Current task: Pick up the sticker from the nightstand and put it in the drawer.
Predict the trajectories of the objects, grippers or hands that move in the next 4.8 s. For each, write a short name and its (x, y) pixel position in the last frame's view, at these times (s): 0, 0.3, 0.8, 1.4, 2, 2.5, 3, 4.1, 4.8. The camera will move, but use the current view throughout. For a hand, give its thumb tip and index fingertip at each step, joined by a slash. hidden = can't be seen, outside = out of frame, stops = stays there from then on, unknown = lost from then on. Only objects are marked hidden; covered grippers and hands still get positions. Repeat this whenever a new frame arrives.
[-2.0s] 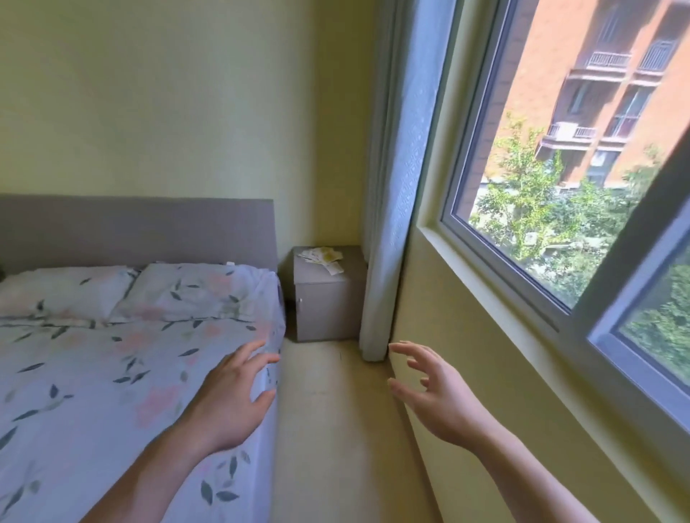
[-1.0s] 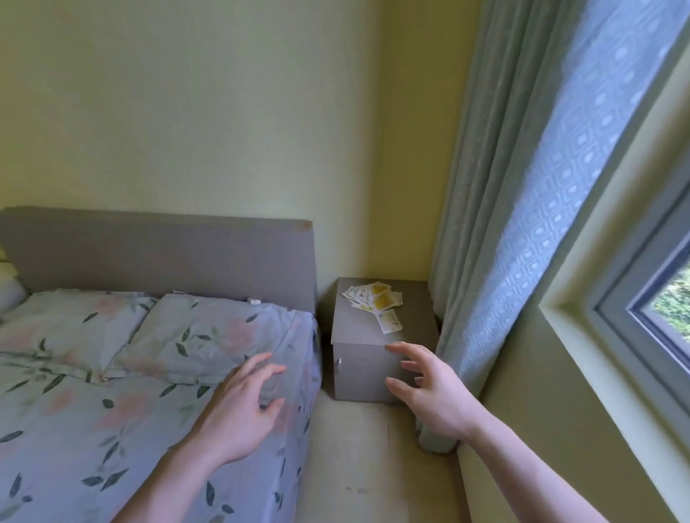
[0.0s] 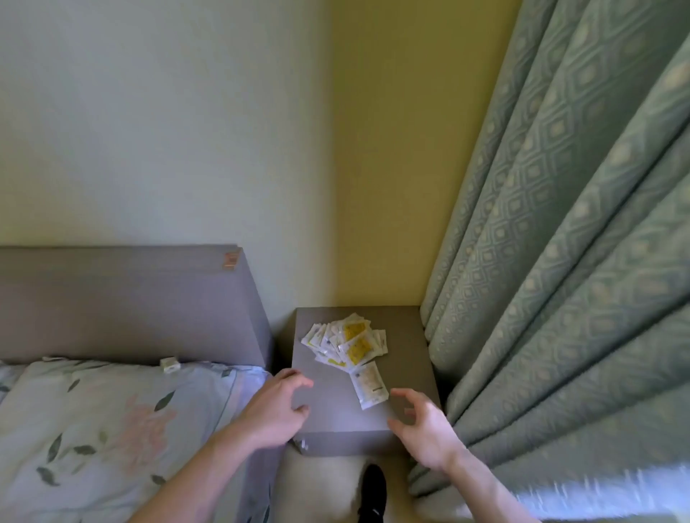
white-backed sticker packet: (369, 385) (369, 385) (369, 385) (374, 380) (362, 350) (362, 350) (362, 350) (351, 364) (350, 363)
yellow patterned sticker packet: (360, 349) (360, 349) (360, 349) (339, 374) (324, 393) (324, 393) (324, 393) (329, 381) (331, 414)
yellow patterned sticker packet: (354, 329) (354, 329) (354, 329) (354, 329) (356, 331) (371, 343) (378, 391) (373, 394) (373, 399)
yellow patterned sticker packet: hidden hidden hidden hidden hidden (352, 324) (356, 326) (333, 395) (329, 396)
left hand: (309, 407)/(313, 384) (335, 363)/(336, 352) (353, 350)/(345, 337) (332, 376)/(323, 385) (305, 363)/(301, 370) (343, 332)/(336, 323) (345, 326)/(345, 324) (329, 399)/(313, 385) (327, 396)/(320, 404)
right hand: (390, 424)/(389, 393) (393, 375)/(393, 362) (377, 385)/(385, 375) (377, 397)/(390, 392) (350, 335)/(366, 332) (382, 342)/(383, 343) (379, 382)/(383, 372) (368, 401)/(376, 398) (378, 406)/(377, 399)

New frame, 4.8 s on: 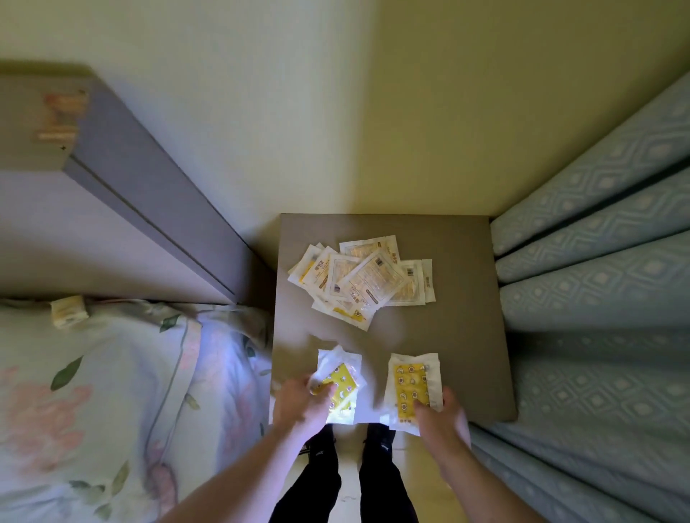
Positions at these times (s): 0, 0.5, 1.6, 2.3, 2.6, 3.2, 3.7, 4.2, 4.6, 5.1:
yellow patterned sticker packet: (341, 408) (346, 455) hidden hidden hidden hidden hidden hidden hidden hidden
yellow patterned sticker packet: (413, 390) (495, 487) hidden hidden hidden hidden hidden hidden hidden hidden
yellow patterned sticker packet: (337, 383) (314, 438) hidden hidden hidden hidden hidden hidden hidden hidden
left hand: (335, 378)/(323, 390) (291, 444)/(304, 449) unknown
right hand: (420, 402)/(419, 390) (508, 499)/(500, 475) unknown

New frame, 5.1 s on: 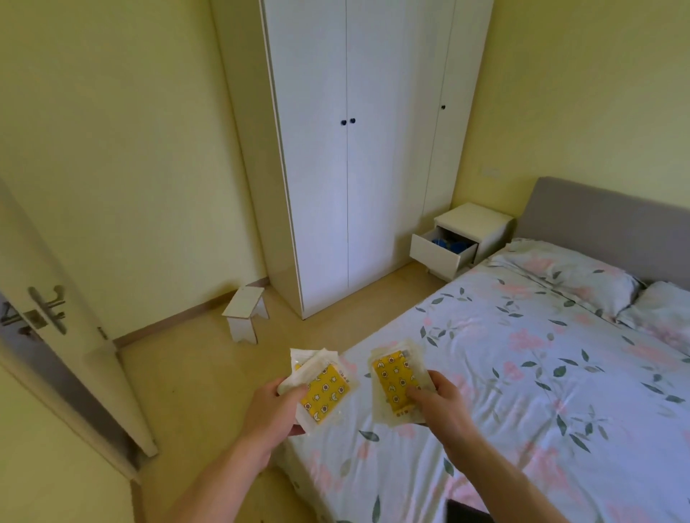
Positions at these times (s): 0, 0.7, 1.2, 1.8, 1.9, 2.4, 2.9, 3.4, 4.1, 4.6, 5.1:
yellow patterned sticker packet: (301, 359) (254, 248) (239, 208) (283, 196) (296, 195) (365, 190) (388, 186) (412, 184) (430, 202) (433, 223) (431, 224)
yellow patterned sticker packet: (398, 381) (321, 284) (293, 233) (314, 224) (327, 225) (389, 216) (422, 206) (446, 203) (460, 224) (445, 251) (445, 255)
yellow patterned sticker packet: (322, 390) (265, 270) (247, 225) (282, 211) (296, 209) (362, 203) (389, 196) (413, 193) (430, 211) (432, 231) (430, 232)
left hand: (305, 389)/(312, 383) (254, 265)/(259, 264) (238, 221)/(242, 220) (278, 208)/(281, 209) (292, 207)/(295, 207) (359, 198)/(361, 200) (385, 193)/(386, 195) (409, 190)/(409, 192) (427, 207)/(425, 208) (428, 228)/(427, 227) (426, 229)/(426, 229)
right hand: (411, 395)/(406, 382) (323, 285)/(321, 280) (291, 229)/(293, 227) (312, 221)/(313, 220) (326, 222)/(327, 222) (390, 213)/(388, 212) (423, 203)/(421, 203) (447, 201)/(447, 200) (465, 220)/(462, 221) (450, 246)/(449, 249) (450, 251)/(449, 252)

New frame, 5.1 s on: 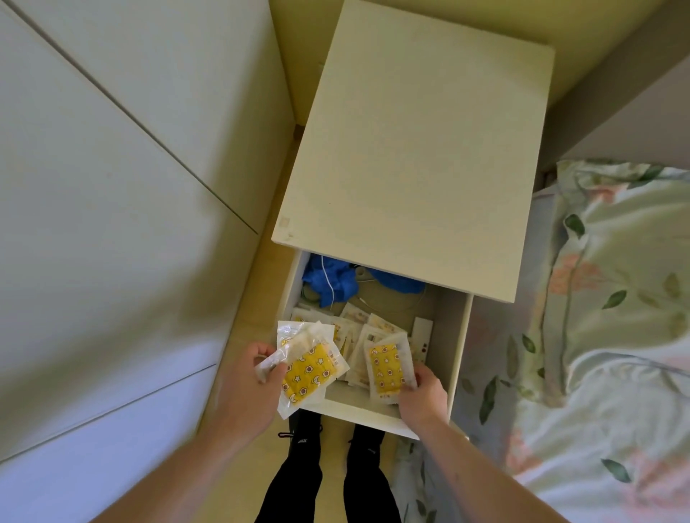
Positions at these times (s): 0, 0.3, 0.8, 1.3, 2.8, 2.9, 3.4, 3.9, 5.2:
yellow patterned sticker packet: (291, 332) (304, 330) (383, 385) (319, 337) (319, 370) (319, 370) hidden hidden hidden
yellow patterned sticker packet: (388, 367) (370, 359) (362, 356) (353, 352) hidden hidden hidden hidden hidden
yellow patterned sticker packet: (307, 371) (318, 368) (363, 367) (386, 361) (370, 365) (370, 365) (370, 365) hidden hidden
left hand: (283, 359)/(278, 353) (294, 356)/(290, 350) (338, 352)/(348, 359) (313, 348)/(306, 337) (347, 463)/(372, 406) outside/(396, 469) unknown
right hand: (411, 384)/(404, 370) (393, 384)/(387, 373) (394, 354)/(382, 353) (407, 347)/(400, 344) (477, 521)/(473, 443) outside unknown

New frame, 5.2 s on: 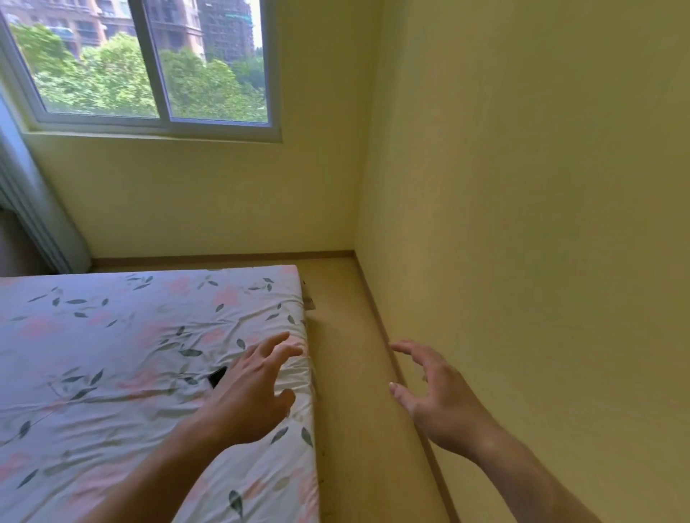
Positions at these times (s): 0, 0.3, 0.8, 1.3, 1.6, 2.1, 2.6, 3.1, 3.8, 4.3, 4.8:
left hand: (297, 386)/(306, 343) (327, 342)/(326, 307) (289, 266)/(279, 242) (306, 192)/(302, 179) (304, 169)/(298, 158) (272, 155)/(263, 146) (253, 138)/(245, 131) (218, 134)/(209, 129) (133, 137)/(120, 132) (65, 126)/(54, 121) (0, 130)/outside
right hand: (390, 383)/(389, 341) (418, 322)/(410, 290) (347, 235)/(338, 214) (336, 178)/(330, 165) (332, 160)/(324, 149) (298, 139)/(289, 130) (271, 127)/(264, 120) (233, 126)/(224, 121) (144, 125)/(131, 122) (82, 125)/(70, 121) (16, 125)/(1, 123)

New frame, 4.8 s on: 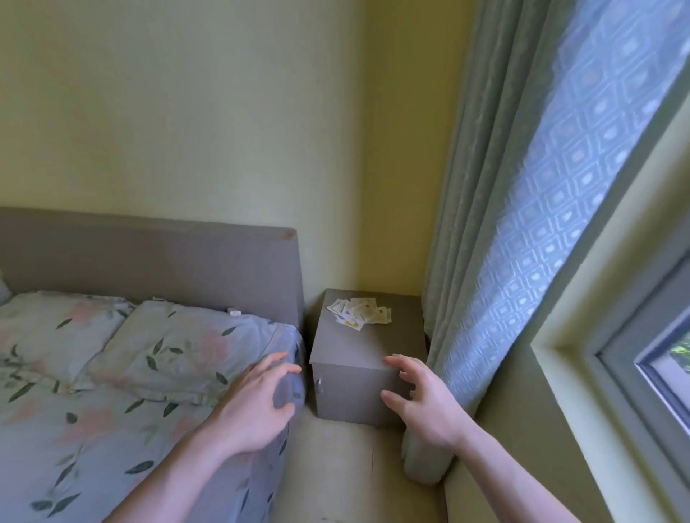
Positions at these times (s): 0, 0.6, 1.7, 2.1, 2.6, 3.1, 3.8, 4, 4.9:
white printed sticker packets: (361, 311) (361, 311) (373, 318) (376, 322) (361, 306) (371, 312) (371, 294) (366, 291) (305, 339)
white glossy sticker packets: hidden (354, 307) (354, 307) (357, 312) (342, 313) (350, 313) (331, 291) (324, 286) (253, 358)
left hand: (293, 397)/(303, 363) (333, 300)/(336, 296) (351, 317)/(357, 304) (351, 319)/(352, 311) (337, 315)/(335, 312) (344, 313)/(342, 315) (327, 299)/(326, 290) (319, 294)/(320, 288) (248, 374)/(245, 353)
right hand: (385, 392)/(384, 359) (379, 297)/(381, 287) (371, 322)/(386, 323) (378, 327)/(382, 325) (365, 300)/(366, 303) (375, 310)/(374, 311) (381, 301)/(381, 295) (377, 297)/(374, 291) (317, 331)/(313, 326)

